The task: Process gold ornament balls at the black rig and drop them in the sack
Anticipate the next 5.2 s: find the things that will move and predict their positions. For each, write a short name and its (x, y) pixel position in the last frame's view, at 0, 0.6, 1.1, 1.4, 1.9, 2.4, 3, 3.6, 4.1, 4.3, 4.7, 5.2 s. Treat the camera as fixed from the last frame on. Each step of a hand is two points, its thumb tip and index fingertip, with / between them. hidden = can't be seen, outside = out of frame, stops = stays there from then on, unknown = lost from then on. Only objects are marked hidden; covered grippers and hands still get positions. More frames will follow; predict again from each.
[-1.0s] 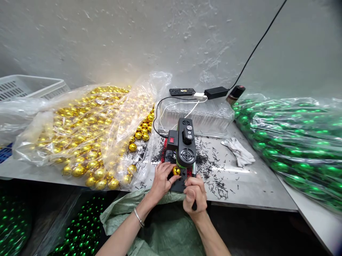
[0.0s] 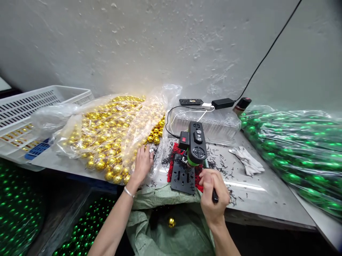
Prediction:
gold ornament ball: (160, 156) (178, 169) (186, 173) (186, 173) (186, 172) (185, 179) (176, 234) hidden hidden hidden hidden hidden
gold ornament ball: hidden hidden hidden hidden hidden hidden hidden (177, 166) (185, 173) (185, 173) (185, 173) (181, 179)
black-handled drill press lever: (214, 195) (216, 195) (214, 197) (206, 201) (202, 200) (217, 192) (211, 197) (214, 197) (212, 198) (208, 200) (203, 201) (218, 192)
left hand: (153, 154)/(153, 149) (179, 168)/(178, 163) (188, 177)/(186, 168) (188, 178)/(186, 169) (187, 178)/(186, 169) (184, 184)/(185, 173) (165, 138)/(162, 134) (180, 166)/(178, 161) (186, 178)/(185, 169) (187, 177)/(185, 169) (187, 178)/(185, 169) (185, 185)/(182, 174)
right hand: (207, 177)/(202, 188) (208, 176)/(203, 187) (207, 179)/(200, 188) (201, 185)/(196, 191) (199, 188)/(193, 191) (209, 176)/(203, 186) (205, 180)/(200, 189) (206, 179)/(201, 188) (205, 181)/(199, 189) (202, 184)/(196, 190) (199, 187)/(193, 191) (209, 175)/(204, 187)

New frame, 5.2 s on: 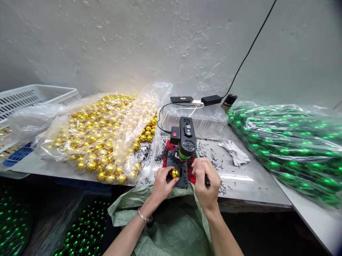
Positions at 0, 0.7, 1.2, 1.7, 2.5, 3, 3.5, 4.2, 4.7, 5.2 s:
gold ornament ball: hidden hidden (170, 163) (178, 167) (178, 168) (174, 182) hidden hidden hidden hidden
gold ornament ball: hidden hidden (138, 144) (138, 144) (138, 144) (138, 144) (154, 153) (176, 166) (179, 166) (179, 166)
black-handled drill press lever: (206, 180) (202, 185) (202, 187) (202, 188) (191, 189) (203, 185) (200, 187) (200, 188) (198, 190) (197, 190)
left hand: (178, 179)/(175, 169) (156, 136)/(154, 135) (173, 164)/(171, 159) (179, 171)/(177, 163) (180, 172)/(178, 164) (180, 190)/(176, 173) (143, 143)/(144, 143) (177, 170)/(176, 163) (180, 171)/(179, 164) (181, 171)/(179, 164)
right hand: (198, 166)/(194, 177) (195, 170)/(191, 179) (195, 171)/(190, 180) (195, 172)/(191, 181) (189, 179)/(184, 184) (197, 169)/(192, 178) (195, 172)/(190, 180) (195, 173)/(189, 181) (193, 176)/(188, 182) (193, 177)/(187, 183)

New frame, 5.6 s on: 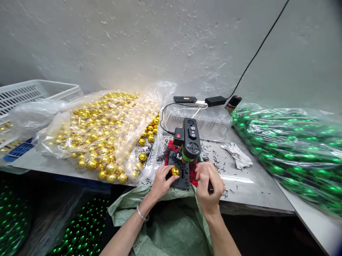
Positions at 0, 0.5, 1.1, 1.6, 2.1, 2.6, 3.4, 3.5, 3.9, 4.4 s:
gold ornament ball: (143, 157) (154, 160) (168, 164) (177, 166) (180, 169) (180, 169) hidden hidden hidden hidden
gold ornament ball: (142, 142) (142, 142) (142, 142) (142, 142) (142, 142) (142, 142) (150, 147) (151, 148) (158, 152) (178, 168)
black-handled drill press lever: (209, 186) (206, 190) (205, 191) (207, 192) (205, 193) (195, 194) (206, 191) stops
left hand: (177, 176)/(176, 168) (147, 155)/(144, 153) (170, 162)/(167, 159) (179, 170)/(177, 163) (181, 173)/(181, 166) (182, 174)/(181, 166) (149, 144)/(148, 140) (147, 140)/(147, 140) (158, 151)/(158, 149) (179, 173)/(177, 164)
right hand: (204, 168)/(199, 181) (200, 173)/(196, 184) (199, 175)/(195, 184) (199, 175)/(195, 184) (199, 177)/(194, 186) (193, 183)/(188, 188) (200, 175)/(196, 186) stops

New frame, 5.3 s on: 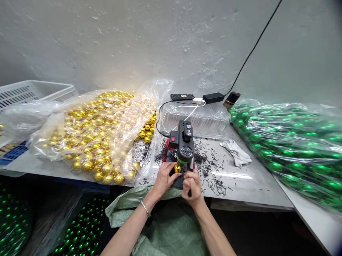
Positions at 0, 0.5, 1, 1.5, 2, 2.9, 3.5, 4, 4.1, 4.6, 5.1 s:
gold ornament ball: (177, 168) (167, 212) hidden hidden hidden hidden hidden hidden hidden hidden hidden
gold ornament ball: (147, 139) (147, 139) (160, 152) (174, 167) (178, 168) (178, 168) (162, 199) hidden hidden hidden hidden
gold ornament ball: hidden hidden hidden hidden hidden hidden hidden (150, 140) (153, 147) (175, 164) (178, 166)
black-handled drill press lever: (190, 192) (203, 190) (202, 190) (204, 188) (198, 194) (194, 193) (203, 188) (201, 191) (202, 191) (205, 191) (201, 194)
left hand: (179, 171)/(178, 163) (157, 179)/(166, 164) unknown
right hand: (189, 181)/(184, 186) (197, 171)/(192, 183) (196, 173)/(191, 184) (198, 171)/(192, 182) (193, 178)/(188, 185) (192, 179)/(187, 186) (196, 172)/(192, 183) (195, 174)/(191, 183) (195, 174)/(191, 184) (197, 172)/(193, 182) (194, 178)/(189, 186)

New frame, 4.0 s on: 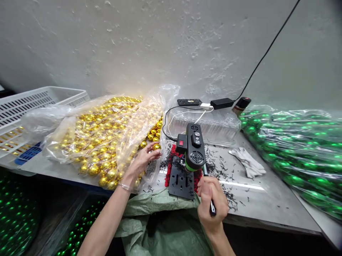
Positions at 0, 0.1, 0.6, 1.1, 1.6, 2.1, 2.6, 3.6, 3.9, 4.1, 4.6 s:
gold ornament ball: (157, 147) (160, 155) (181, 173) (185, 176) (184, 175) (186, 205) hidden hidden hidden hidden hidden
gold ornament ball: hidden (155, 141) (155, 141) (155, 141) (155, 141) (155, 141) (158, 144) (183, 176) stops
black-handled drill press lever: (212, 207) (213, 207) (216, 207) (211, 210) (198, 206) (213, 208) (213, 208) (215, 208) (208, 210) (203, 208) (202, 208)
left hand: (160, 148)/(159, 143) (163, 157)/(163, 151) (182, 177)/(180, 169) (186, 181)/(184, 172) (186, 181)/(184, 172) (156, 176)/(165, 167) (162, 145)/(161, 142) (185, 181)/(184, 173) stops
right hand: (204, 186)/(199, 197) (204, 186)/(199, 198) (206, 185)/(202, 196) (203, 190)/(198, 199) (197, 195)/(191, 199) (205, 188)/(200, 200) (205, 187)/(200, 200) (206, 186)/(201, 197) (201, 192)/(196, 199) (199, 194)/(193, 199) (198, 194)/(192, 198)

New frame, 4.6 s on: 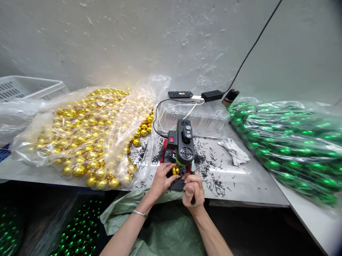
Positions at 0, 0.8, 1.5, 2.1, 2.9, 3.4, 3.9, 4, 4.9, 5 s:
gold ornament ball: (176, 170) (161, 231) hidden hidden hidden hidden hidden hidden hidden hidden
gold ornament ball: (137, 142) (137, 142) (154, 160) (175, 171) (176, 170) (172, 238) hidden hidden hidden hidden
gold ornament ball: hidden hidden hidden hidden hidden hidden hidden (148, 149) (175, 169) (176, 170)
black-handled drill press lever: (193, 198) (202, 195) (201, 197) (200, 198) (192, 199) (201, 196) (200, 197) stops
left hand: (178, 174)/(176, 165) (154, 164)/(153, 156) (153, 156)/(155, 152) (176, 173)/(175, 165) (177, 171)/(176, 165) (158, 167)/(159, 158) (150, 135)/(149, 135) (149, 148)/(151, 144) (177, 173)/(176, 165) (177, 172)/(176, 165)
right hand: (189, 186)/(184, 190) (194, 177)/(189, 188) (194, 178)/(189, 188) (193, 180)/(188, 190) (190, 186)/(184, 191) (195, 180)/(189, 189) (194, 180)/(188, 191) (194, 180)/(189, 191) (193, 182)/(187, 190) (192, 183)/(187, 191)

